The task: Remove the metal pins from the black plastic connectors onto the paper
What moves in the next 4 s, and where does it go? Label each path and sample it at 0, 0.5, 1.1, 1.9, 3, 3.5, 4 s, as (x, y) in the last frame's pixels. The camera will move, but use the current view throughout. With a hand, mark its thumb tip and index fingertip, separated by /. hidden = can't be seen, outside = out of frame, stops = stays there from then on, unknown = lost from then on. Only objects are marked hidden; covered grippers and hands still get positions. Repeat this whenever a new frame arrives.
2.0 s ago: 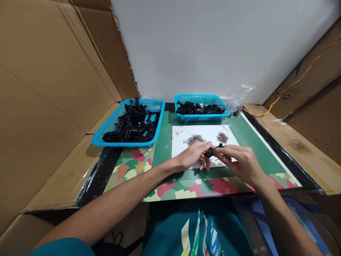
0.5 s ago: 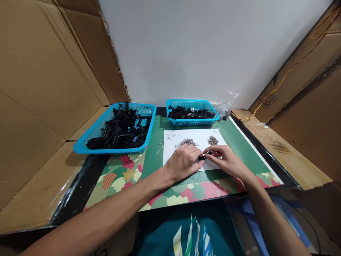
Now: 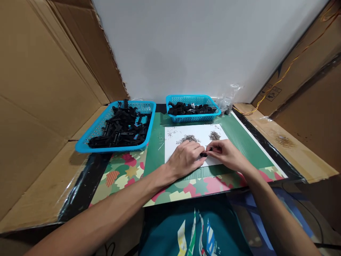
thin metal pick tool: hidden hidden hidden hidden (217, 151) (220, 145) (216, 142)
right hand: (206, 152)/(207, 156) (206, 149)/(208, 154) (206, 153)/(207, 157) (208, 154)/(208, 158) (213, 149)/(209, 153) (212, 147)/(216, 155) (213, 147)/(212, 151)

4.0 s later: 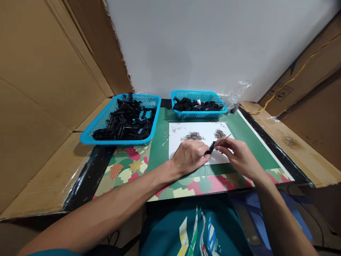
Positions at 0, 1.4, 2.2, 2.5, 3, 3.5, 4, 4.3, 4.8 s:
black plastic connector: (210, 149) (209, 153) (208, 151) (209, 152) (209, 149) (207, 138) (208, 143) (208, 145) (210, 148)
left hand: (210, 154)/(206, 154) (211, 155)/(207, 156) (209, 154)/(204, 154) (210, 153)/(206, 154) (209, 152)/(206, 153) (208, 145)/(205, 141) (210, 148)/(211, 143) (211, 150)/(212, 148) (212, 153)/(214, 151)
right hand: (220, 146)/(218, 149) (213, 149)/(212, 152) (214, 147)/(212, 150) (214, 147)/(212, 150) (214, 146)/(213, 150) (226, 128)/(228, 128) (224, 129)/(224, 131) stops

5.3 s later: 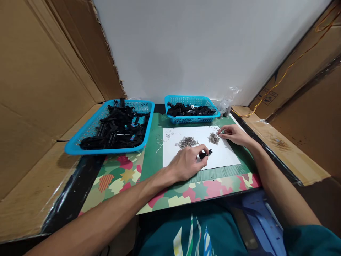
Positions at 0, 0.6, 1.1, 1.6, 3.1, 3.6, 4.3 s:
left hand: (206, 158)/(209, 156) (208, 159)/(210, 146) (209, 161)/(213, 158) (210, 160)/(213, 156) (211, 159)/(214, 151) stops
right hand: (217, 135)/(218, 136) (215, 147)/(217, 150) (212, 150)/(214, 152) (211, 149)/(215, 151) (222, 142)/(220, 146) (216, 143)/(218, 146) (214, 145)/(216, 149)

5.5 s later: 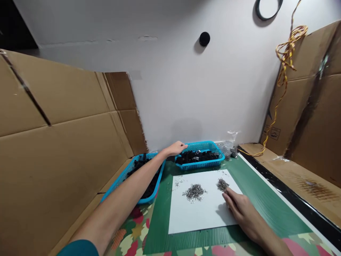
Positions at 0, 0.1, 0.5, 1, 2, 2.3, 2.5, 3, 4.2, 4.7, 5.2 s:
black plastic connector: hidden hidden hidden hidden (213, 190) (213, 198) (213, 199) (214, 196) (214, 200) (212, 198) (213, 197)
left hand: (191, 147)/(182, 152) (179, 149)/(173, 152) (157, 168)/(158, 166) (159, 164)/(160, 163) (213, 193)/(211, 190) (214, 200)/(213, 201) (214, 203)/(214, 203) (212, 202)/(218, 203) (217, 204)/(222, 207) (216, 202)/(218, 205) (213, 197)/(218, 206)
right hand: (223, 195)/(229, 207) (224, 197)/(232, 209) (224, 201)/(230, 211) (244, 184)/(242, 187) (237, 190)/(238, 193) (237, 190)/(241, 195) (236, 193)/(242, 200) (228, 196)/(234, 202) (218, 203)/(220, 206) (217, 201)/(219, 202) (219, 201)/(219, 204)

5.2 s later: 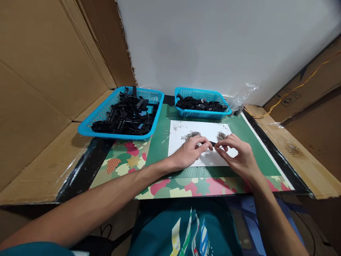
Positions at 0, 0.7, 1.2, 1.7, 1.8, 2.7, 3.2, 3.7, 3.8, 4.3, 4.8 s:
black plastic connector: (211, 144) (212, 152) (213, 154) (213, 154) (214, 154) (214, 155) (210, 152) (213, 151) (214, 150) (215, 150) (213, 147)
left hand: (212, 144)/(213, 151) (209, 155)/(216, 153) (210, 157)/(217, 154) (211, 159)/(216, 156) (211, 159)/(216, 157) (211, 158)/(216, 155) (205, 154)/(213, 153) (207, 153)/(214, 152) (208, 153)/(214, 152) (209, 153)/(214, 154) (210, 149)/(213, 146)
right hand: (218, 147)/(216, 150) (222, 149)/(223, 152) (223, 150)/(224, 153) (221, 150)/(225, 154) (222, 151)/(225, 154) (221, 150)/(224, 155) (232, 140)/(227, 146) (228, 139)/(227, 146) (228, 139)/(227, 146) (223, 141)/(225, 149) (232, 137)/(231, 149)

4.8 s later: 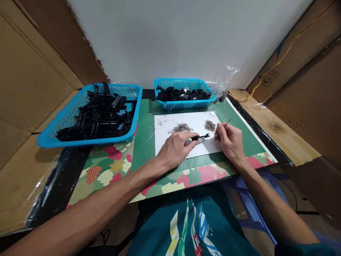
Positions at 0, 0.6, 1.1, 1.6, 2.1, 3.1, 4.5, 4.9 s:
black plastic connector: (200, 137) (189, 118) (191, 122) (192, 117) (179, 110) (175, 114) (167, 109) (168, 107)
thin metal pick tool: (224, 127) (201, 145) (207, 142) (208, 141) (198, 129) (195, 131) hidden hidden
left hand: (197, 140)/(200, 137) (188, 126)/(190, 117) (178, 128)/(177, 124) (183, 127)/(180, 123) (186, 123)/(174, 121) (178, 121)/(172, 119) (172, 116)/(164, 115) (171, 114)/(164, 112)
right hand: (217, 125)/(217, 137) (195, 145)/(195, 147) (202, 142)/(201, 145) (203, 142)/(202, 147) (195, 130)/(194, 131) (196, 129)/(195, 132) (193, 130)/(193, 133) (195, 134)/(196, 136)

